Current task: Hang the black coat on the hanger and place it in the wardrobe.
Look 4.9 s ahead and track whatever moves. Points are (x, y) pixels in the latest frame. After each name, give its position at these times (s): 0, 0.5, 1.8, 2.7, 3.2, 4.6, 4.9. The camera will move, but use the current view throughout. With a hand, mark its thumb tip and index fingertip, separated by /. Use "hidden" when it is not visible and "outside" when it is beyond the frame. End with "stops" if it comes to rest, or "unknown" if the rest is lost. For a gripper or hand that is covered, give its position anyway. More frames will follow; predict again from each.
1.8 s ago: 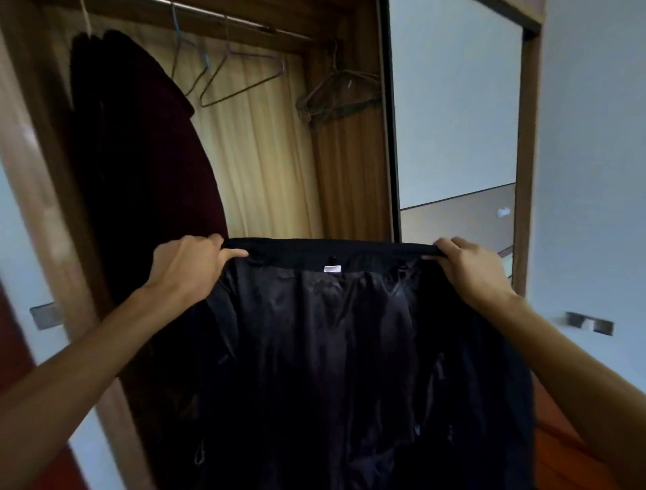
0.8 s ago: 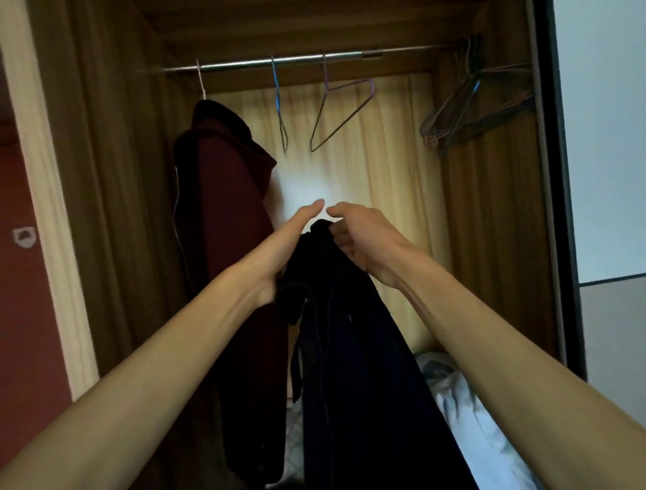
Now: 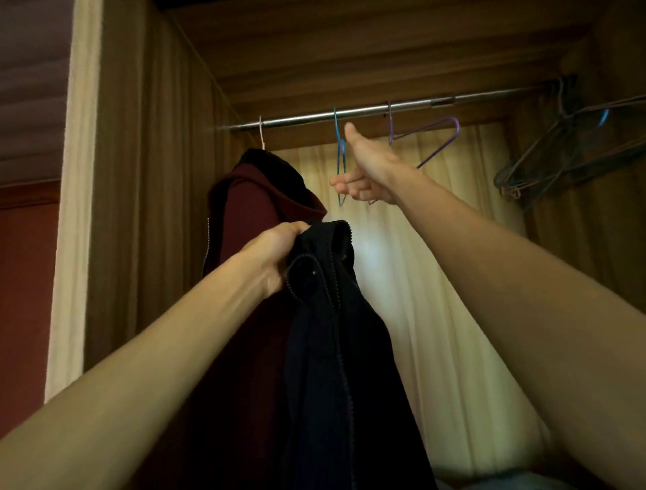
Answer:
black coat: (348, 369) (327, 354) outside outside hidden outside outside
blue wire hanger: (341, 167) (328, 127) (605, 456) hidden hidden outside outside
left hand: (311, 240)/(313, 240) (306, 246)/(315, 254) outside outside outside outside outside
right hand: (351, 122)/(350, 147) (339, 134)/(333, 153) outside unknown

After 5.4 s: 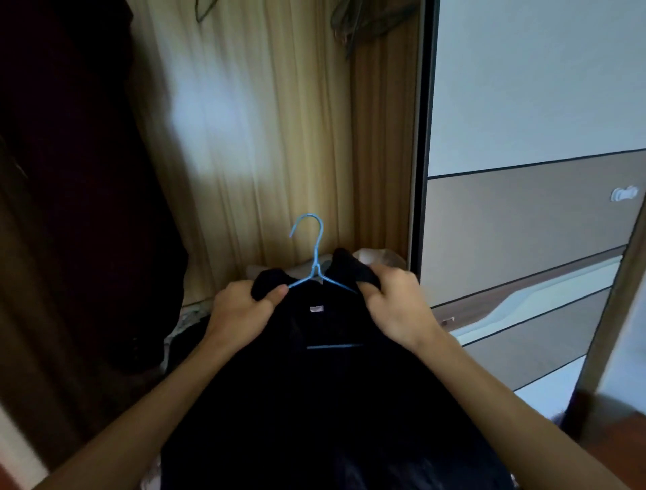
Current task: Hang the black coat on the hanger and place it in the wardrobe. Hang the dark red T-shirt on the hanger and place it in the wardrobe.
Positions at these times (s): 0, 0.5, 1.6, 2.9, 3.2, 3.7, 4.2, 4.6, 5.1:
black coat: (323, 394) (312, 316) (301, 219) (172, 91) (185, 108) (216, 144) (216, 144) (216, 144) hidden
blue wire hanger: (318, 298) (234, 188) (174, 61) outside outside outside hidden hidden hidden
left hand: (284, 285)/(273, 303) (220, 192)/(222, 216) (261, 156)/(236, 135) outside outside (144, 68)/(152, 62) (124, 248)/(125, 241) (70, 390)/(64, 393) unknown
right hand: (360, 279)/(359, 282) (353, 207)/(353, 202) (257, 66)/(253, 96) outside outside (196, 27)/outside (196, 210)/(187, 196) (123, 334)/(113, 316) outside

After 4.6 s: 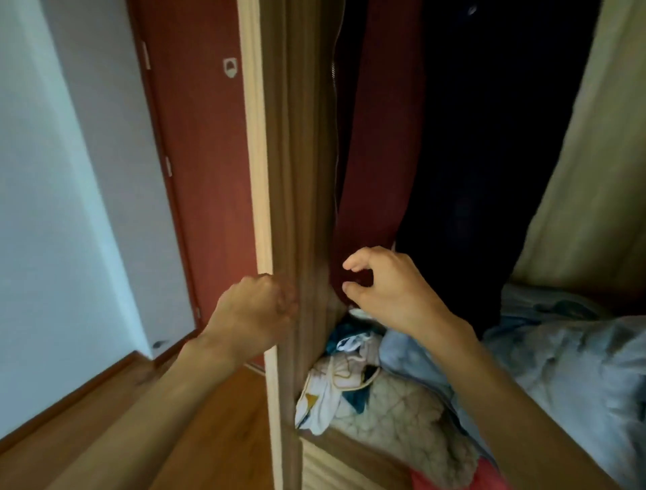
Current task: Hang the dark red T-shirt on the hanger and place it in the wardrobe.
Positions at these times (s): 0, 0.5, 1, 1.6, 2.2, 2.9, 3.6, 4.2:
left hand: (300, 302)/(297, 301) (28, 452)/(36, 441) outside outside outside unknown
right hand: (343, 281)/(342, 262) (52, 440)/(54, 406) outside outside outside outside unknown

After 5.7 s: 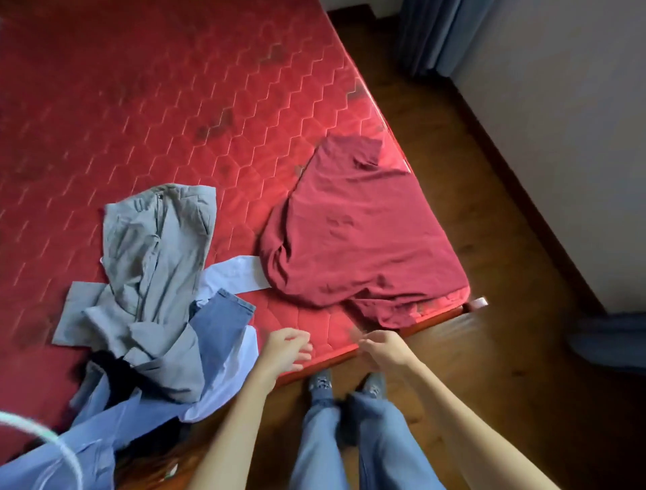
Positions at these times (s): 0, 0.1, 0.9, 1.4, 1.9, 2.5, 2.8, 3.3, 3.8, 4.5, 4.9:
dark red shirt: (358, 232) (358, 232) (356, 210) (360, 147) (310, 108) hidden hidden hidden hidden hidden hidden
left hand: (307, 336)/(310, 338) (306, 325)/(309, 327) (327, 255)/(321, 255) (313, 123)/(333, 71) unknown
right hand: (363, 348)/(361, 360) (359, 332)/(358, 341) (345, 263)/(343, 264) (395, 137)/(394, 130) outside unknown

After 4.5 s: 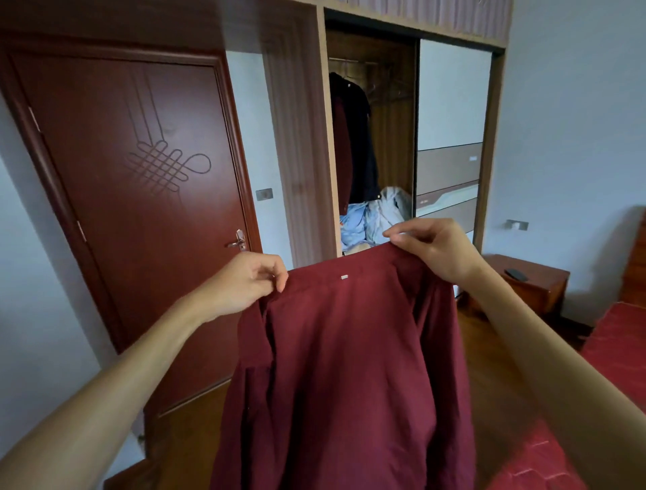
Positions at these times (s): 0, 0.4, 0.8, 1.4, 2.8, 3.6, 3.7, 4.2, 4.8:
dark red shirt: (348, 374) (339, 310) (346, 272) (397, 258) (413, 221) (410, 188) (407, 182) (382, 163) (371, 149)
purple wire hanger: hidden hidden hidden hidden hidden (385, 102) (385, 102) (385, 102) (367, 90)
left hand: (262, 293)/(281, 292) (295, 253)/(301, 252) (325, 229)/(326, 223) (368, 205)/(363, 208) (393, 196)/(387, 196) (401, 155)/(403, 162) (398, 149)/(400, 155) (374, 131)/(376, 130) (363, 116)/(362, 114)
right hand: (390, 237)/(385, 236) (374, 229)/(371, 229) (388, 227)/(391, 211) (438, 210)/(445, 217) (446, 192)/(451, 194) (400, 159)/(402, 161) (396, 154)/(396, 156) (387, 125)/(382, 132) (374, 89)/(376, 86)

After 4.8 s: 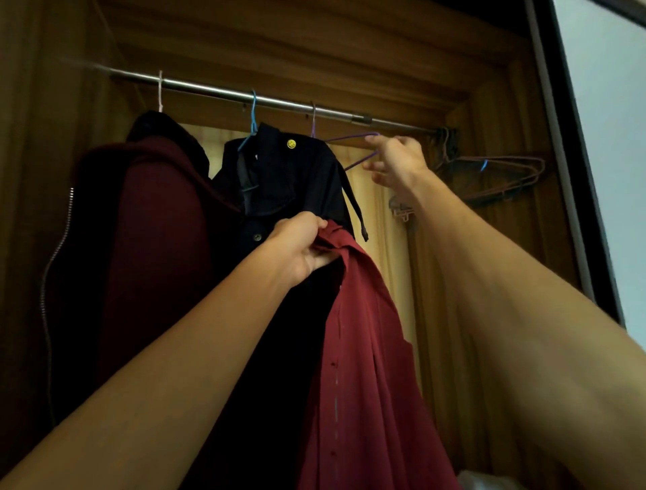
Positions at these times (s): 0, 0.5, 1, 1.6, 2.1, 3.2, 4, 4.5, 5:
dark red shirt: (368, 369) (368, 349) (391, 391) outside outside outside outside hidden outside
purple wire hanger: (343, 149) (332, 145) (378, 209) (614, 437) outside hidden hidden hidden hidden
left hand: (324, 232)/(329, 229) (329, 233)/(332, 231) (367, 277)/(377, 270) (494, 412)/(523, 441) outside outside outside outside outside
right hand: (368, 142)/(384, 142) (360, 149)/(348, 147) (445, 228)/(425, 243) outside outside outside unknown

